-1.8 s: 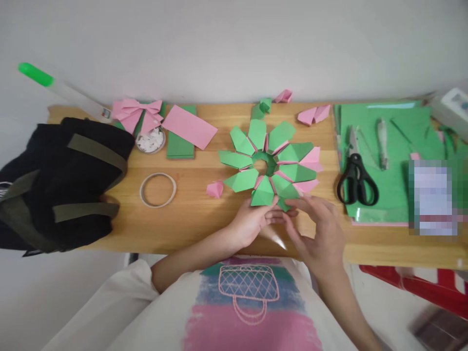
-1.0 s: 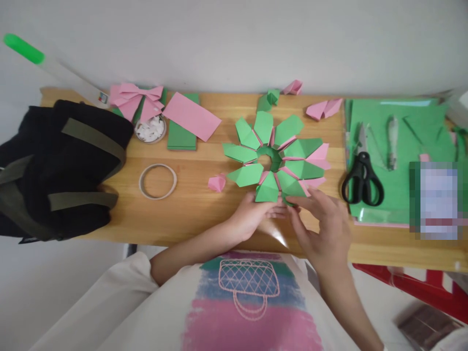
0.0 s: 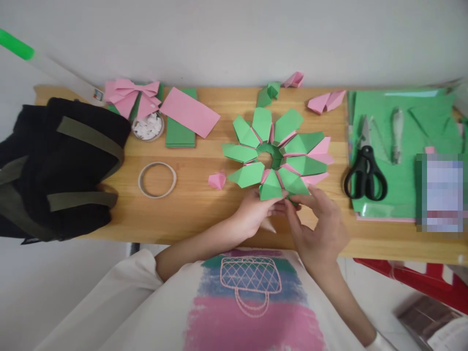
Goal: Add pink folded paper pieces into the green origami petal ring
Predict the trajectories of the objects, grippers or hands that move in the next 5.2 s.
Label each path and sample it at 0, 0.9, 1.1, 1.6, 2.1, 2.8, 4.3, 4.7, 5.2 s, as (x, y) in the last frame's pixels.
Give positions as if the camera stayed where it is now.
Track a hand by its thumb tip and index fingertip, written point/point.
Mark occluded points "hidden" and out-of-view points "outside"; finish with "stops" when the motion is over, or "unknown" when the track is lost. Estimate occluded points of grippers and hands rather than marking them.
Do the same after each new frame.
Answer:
left hand: (296, 190)/(294, 193) (296, 193)/(289, 190) (294, 193)/(288, 189) (297, 193)/(290, 188) (294, 191)/(290, 195) (291, 194)/(284, 187) (296, 198)/(291, 189) stops
right hand: (291, 201)/(308, 180) (296, 199)/(315, 177) (297, 201)/(313, 178) (291, 205)/(307, 181) (288, 200)/(306, 180) (293, 199)/(314, 176) (298, 199)/(311, 183) (298, 199)/(317, 179) (298, 202)/(321, 179)

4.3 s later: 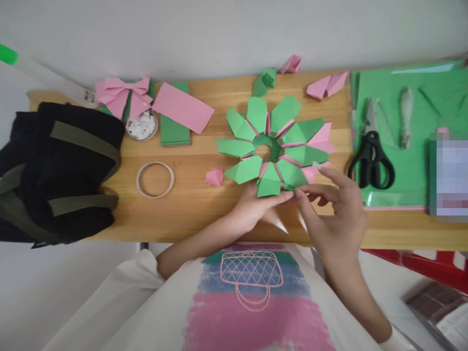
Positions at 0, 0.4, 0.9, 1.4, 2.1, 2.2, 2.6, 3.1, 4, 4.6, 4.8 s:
small white piece of tape with backing: (317, 166) (317, 167) (321, 165) (310, 192) (310, 185) (310, 184) (340, 183) (341, 171) (298, 174) hidden hidden
left hand: (295, 191)/(291, 182) (294, 189)/(289, 181) (295, 188)/(291, 184) (301, 186)/(300, 186) (294, 188)/(296, 189) (294, 188)/(296, 187) (296, 190)/(297, 186) (301, 191)/(297, 190) (283, 192)/(286, 193) (214, 178)/(212, 164) (217, 179)/(220, 169)
right hand: (299, 191)/(311, 175) (299, 192)/(318, 170) (299, 195)/(322, 170) (301, 197)/(300, 197) (299, 191)/(313, 178) (298, 191)/(314, 177) (300, 197)/(333, 176) (295, 196)/(335, 176) (297, 190)/(300, 171) (282, 169)/(266, 137) (280, 164)/(262, 135)

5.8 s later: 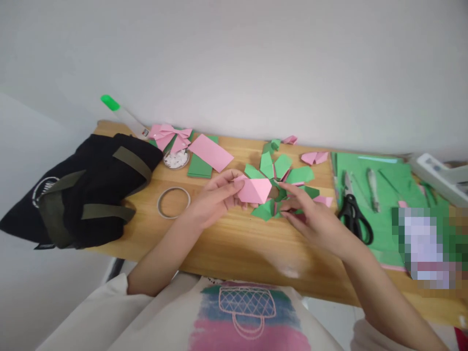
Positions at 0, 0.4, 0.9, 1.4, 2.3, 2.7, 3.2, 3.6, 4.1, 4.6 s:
green origami petal ring: (279, 189) (283, 191) (280, 191) (283, 188) (281, 189) (283, 188) (284, 187) (294, 190) (307, 195) (309, 190)
small pink folded paper piece: (254, 190) (270, 191) (265, 186) (273, 195) (266, 192) (270, 197) (276, 201) (282, 196) (296, 182) (303, 174)
small white piece of tape with backing: hidden hidden hidden (281, 174) (281, 171) (284, 165) (286, 163) (295, 154) (344, 162) (314, 185)
left hand: (251, 181)/(244, 183) (265, 191)/(257, 182) (263, 195)/(257, 181) (272, 203)/(274, 187) (267, 193)/(266, 194) (264, 196)/(267, 199) (272, 201)/(280, 201) (285, 198)/(287, 195) (302, 188)/(301, 186) (306, 180)/(310, 179)
right hand: (287, 211)/(277, 184) (285, 212)/(278, 183) (285, 212)/(278, 184) (289, 207)/(283, 176) (290, 206)/(283, 175) (292, 201)/(284, 169) (294, 200)/(287, 167) (301, 195)/(294, 158) (360, 171)/(351, 165) (338, 182)/(328, 195)

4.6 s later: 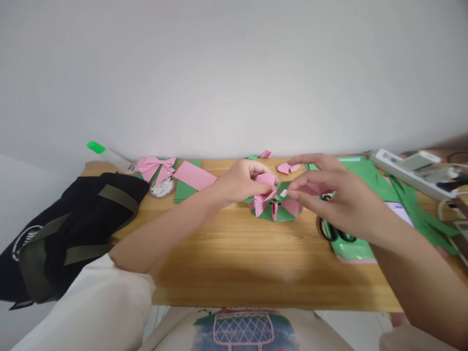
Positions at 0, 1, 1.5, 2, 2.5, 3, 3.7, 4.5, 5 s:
green origami petal ring: (278, 199) (277, 197) (276, 197) (275, 196) (272, 201) (272, 201) (270, 224) (269, 226) (271, 230)
small pink folded paper piece: (265, 186) (264, 181) (263, 180) (266, 181) (263, 188) (250, 183) (205, 220) (201, 224) (201, 224)
small white piece of tape with backing: (284, 193) (277, 184) (276, 183) (277, 182) (274, 192) (274, 192) (257, 223) (247, 231) (250, 236)
left hand: (271, 191)/(273, 190) (265, 188)/(267, 191) (264, 188)/(264, 190) (273, 186)/(269, 189) (271, 193)/(271, 188) (258, 185)/(258, 175) (207, 219)/(211, 203) (236, 229)/(240, 228) (235, 231)/(239, 230)
right hand: (293, 190)/(290, 202) (284, 179)/(286, 192) (285, 181)/(283, 190) (284, 179)/(281, 185) (291, 174)/(291, 180) (278, 186)/(279, 198) (244, 236)/(254, 234) (235, 228)/(239, 233) (235, 230)/(242, 235)

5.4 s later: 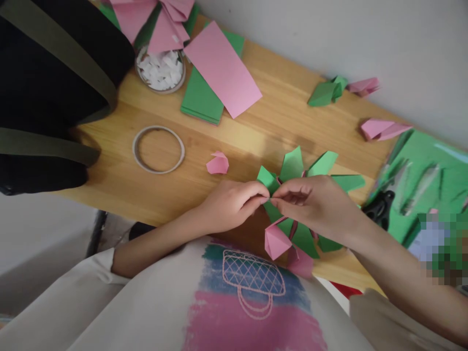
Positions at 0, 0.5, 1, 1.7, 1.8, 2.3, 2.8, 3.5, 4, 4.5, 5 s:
small white piece of tape with backing: (273, 199) (277, 203) (277, 201) hidden hidden hidden hidden (268, 208) (236, 177) hidden hidden
left hand: (263, 197)/(266, 202) (266, 198)/(267, 205) (268, 197)/(269, 201) (267, 206)/(274, 206) (268, 205)/(271, 207) (270, 206)/(270, 208) (269, 207)/(273, 208) (267, 204)/(264, 209) (232, 171)/(228, 180) (164, 40)/(163, 49) (149, 55)/(151, 54)
right hand: (271, 202)/(271, 211) (279, 208)/(276, 213) (284, 209)/(282, 213) (279, 208)/(280, 216) (279, 209)/(279, 216) (282, 210)/(281, 219) (281, 209)/(280, 219) (279, 210)/(275, 219) (280, 212)/(279, 221) stops

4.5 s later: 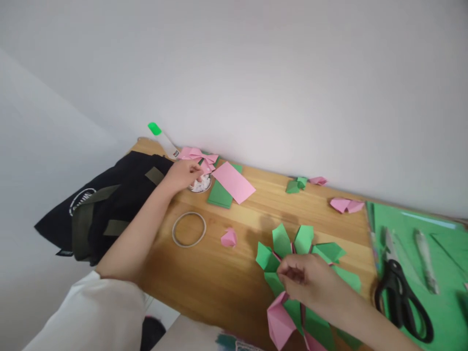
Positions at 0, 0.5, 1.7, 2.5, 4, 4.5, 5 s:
small pink folded paper piece: (229, 238) (229, 238) (258, 263) (257, 267) (259, 272) stops
left hand: (205, 174)/(204, 177) (197, 179)/(198, 179) (257, 256)/(255, 257) (258, 257)/(260, 262) (262, 261)/(266, 265) stops
right hand: (283, 280)/(284, 291) (283, 279)/(283, 291) (281, 276)/(281, 291) (287, 281)/(285, 298) (279, 275)/(280, 291) (277, 287)/(280, 301) unknown

